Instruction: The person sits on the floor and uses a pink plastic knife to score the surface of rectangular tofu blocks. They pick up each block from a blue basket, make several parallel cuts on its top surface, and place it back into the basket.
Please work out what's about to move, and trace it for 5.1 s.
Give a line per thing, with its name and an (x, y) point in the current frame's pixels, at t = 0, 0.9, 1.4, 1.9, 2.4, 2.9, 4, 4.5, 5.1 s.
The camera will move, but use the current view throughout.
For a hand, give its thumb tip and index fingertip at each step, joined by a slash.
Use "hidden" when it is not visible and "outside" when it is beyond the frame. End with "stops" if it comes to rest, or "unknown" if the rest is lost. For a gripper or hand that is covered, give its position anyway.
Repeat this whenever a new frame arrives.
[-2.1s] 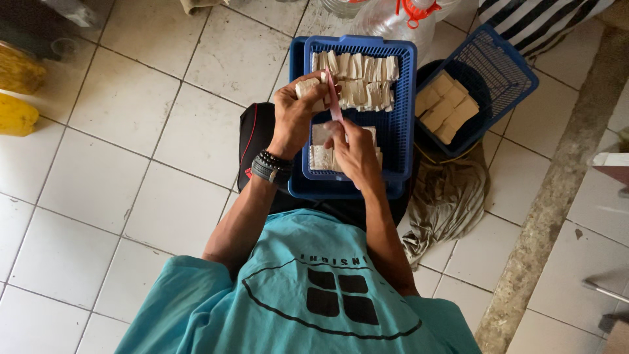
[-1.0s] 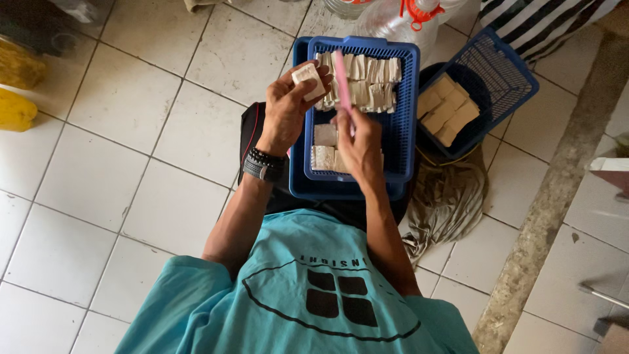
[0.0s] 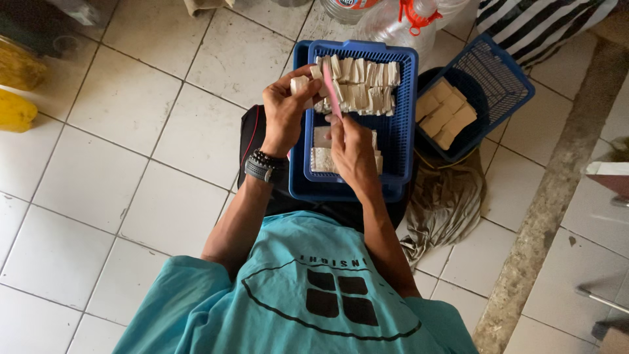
pink plastic knife: (333, 96) (366, 58) (338, 89) (330, 94) (343, 91) (335, 104) (350, 89) (335, 99) (347, 96)
pale tofu block: (305, 84) (324, 82) (312, 76) (321, 78) (316, 75) (312, 78) (323, 80) (328, 81) (321, 79)
left hand: (316, 82)/(317, 69) (334, 82)/(329, 71) (312, 77)/(318, 60) (321, 79)/(329, 61) (322, 78)/(321, 61) (320, 78)/(324, 67) (321, 81)/(324, 64) (327, 84)/(332, 69) (327, 83)/(327, 69)
right hand: (336, 121)/(328, 120) (346, 77)/(350, 81) (338, 110)/(333, 112) (330, 112)/(330, 120) (340, 107)/(331, 108) (333, 122)/(326, 125) (350, 113)/(345, 114) (338, 118)/(336, 118) (343, 113)/(336, 111)

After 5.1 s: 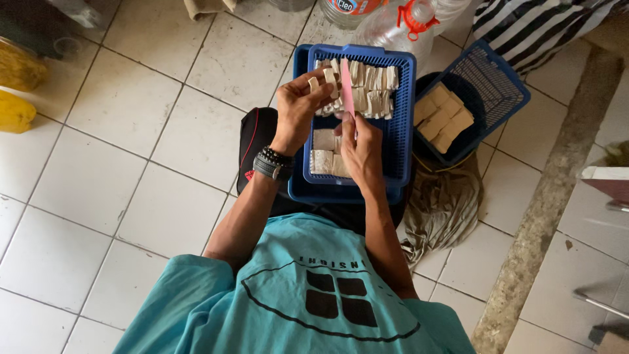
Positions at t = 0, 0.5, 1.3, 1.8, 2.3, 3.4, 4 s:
pink plastic knife: (348, 98) (340, 113) (397, 56) (358, 101) (351, 107) (406, 70) (420, 96)
pale tofu block: (322, 82) (322, 83) (342, 90) (343, 78) (344, 78) hidden hidden
left hand: (328, 85)/(328, 71) (326, 83)/(333, 72) (349, 93)/(345, 92) (344, 87)/(341, 72) (342, 88)/(346, 74) (350, 140)/(348, 135) (377, 168)/(384, 147)
right hand: (344, 115)/(337, 113) (339, 125)/(327, 130) (376, 76)/(385, 74) (360, 119)/(353, 123) (350, 123)/(340, 125) (394, 90)/(401, 89) (405, 111)/(411, 105)

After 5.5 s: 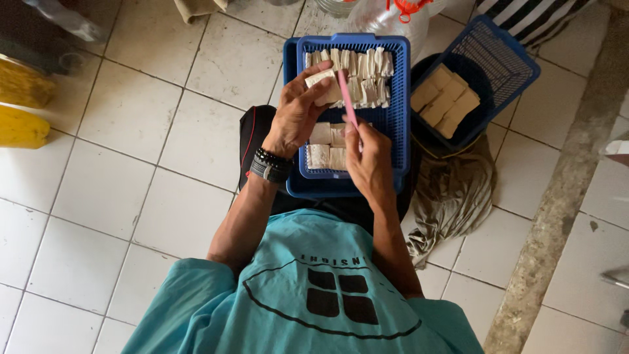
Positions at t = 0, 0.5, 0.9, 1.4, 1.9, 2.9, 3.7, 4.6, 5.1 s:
pink plastic knife: (349, 104) (340, 105) (340, 104) (340, 102) (368, 89) (334, 101) (344, 98) (375, 72) (375, 74)
pale tofu block: (323, 88) (323, 87) (324, 89) (316, 92) (326, 96) (316, 83) (315, 88) (348, 90) (328, 85)
left hand: (326, 82)/(331, 64) (327, 84)/(335, 65) (328, 88)/(336, 71) (331, 87)/(330, 69) (338, 93)/(340, 79) (319, 82)/(325, 65) (327, 84)/(329, 67) (356, 94)/(353, 75) (328, 81)/(331, 70)
right hand: (350, 125)/(345, 118) (342, 127)/(342, 121) (337, 123)/(329, 122) (343, 125)/(336, 122) (360, 110)/(357, 107) (338, 123)/(336, 124) (344, 117)/(332, 121) (362, 92)/(360, 91) (365, 101)/(366, 98)

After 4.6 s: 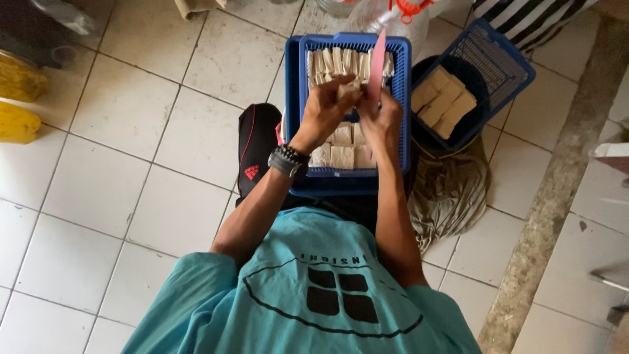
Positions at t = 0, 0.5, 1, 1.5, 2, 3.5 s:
pink plastic knife: (375, 75) (375, 76) (333, 100) (339, 107) (342, 96) (414, 73)
pale tofu block: (348, 91) (328, 86) (320, 81) (320, 86) (319, 85) (346, 94)
left hand: (356, 96)/(353, 77) (329, 82)/(331, 71) (320, 81)/(327, 65) (327, 83)/(332, 70) (323, 84)/(325, 70) (354, 95)/(349, 87)
right hand: (362, 95)/(360, 93) (365, 103)/(366, 100) (336, 121)/(340, 133) (339, 119)/(327, 129) (346, 117)/(340, 117) (400, 95)/(409, 88)

